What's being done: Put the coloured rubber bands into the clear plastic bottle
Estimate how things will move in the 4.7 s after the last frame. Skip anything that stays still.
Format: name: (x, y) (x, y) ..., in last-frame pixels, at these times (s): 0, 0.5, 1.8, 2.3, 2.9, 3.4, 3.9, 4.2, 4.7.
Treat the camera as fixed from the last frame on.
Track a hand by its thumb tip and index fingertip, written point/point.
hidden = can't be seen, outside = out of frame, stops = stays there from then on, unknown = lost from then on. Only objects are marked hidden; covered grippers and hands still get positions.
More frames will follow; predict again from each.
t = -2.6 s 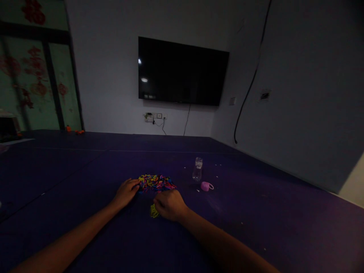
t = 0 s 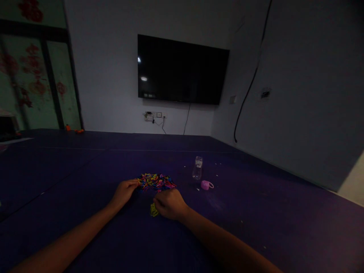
small bunch of yellow rubber bands: hidden (139, 184) (139, 183) (136, 180) (135, 182) (153, 200) (154, 205) (156, 205) hidden
left hand: (138, 183)/(142, 185) (136, 184)/(140, 183) (138, 183)/(139, 180) (136, 180)/(135, 177) (135, 181)/(136, 177) (150, 198)/(155, 198) (154, 203)/(156, 206) (155, 203)/(159, 206) (134, 182)/(139, 182)
right hand: (155, 202)/(158, 205) (155, 202)/(158, 205) (154, 203)/(158, 205) (155, 203)/(158, 205) (155, 203)/(158, 205) (160, 192)/(161, 196) (160, 194)/(161, 197) stops

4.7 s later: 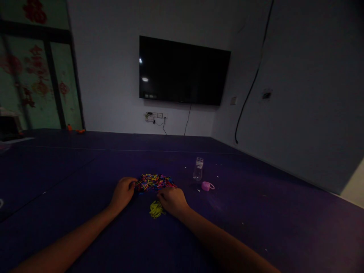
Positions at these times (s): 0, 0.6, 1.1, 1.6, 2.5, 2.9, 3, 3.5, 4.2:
left hand: (134, 183)/(140, 182) (138, 184)/(143, 183) (153, 209)/(162, 208) (144, 189)/(147, 187) (134, 179)/(135, 177) (136, 185)/(142, 185) (136, 188)/(144, 187) stops

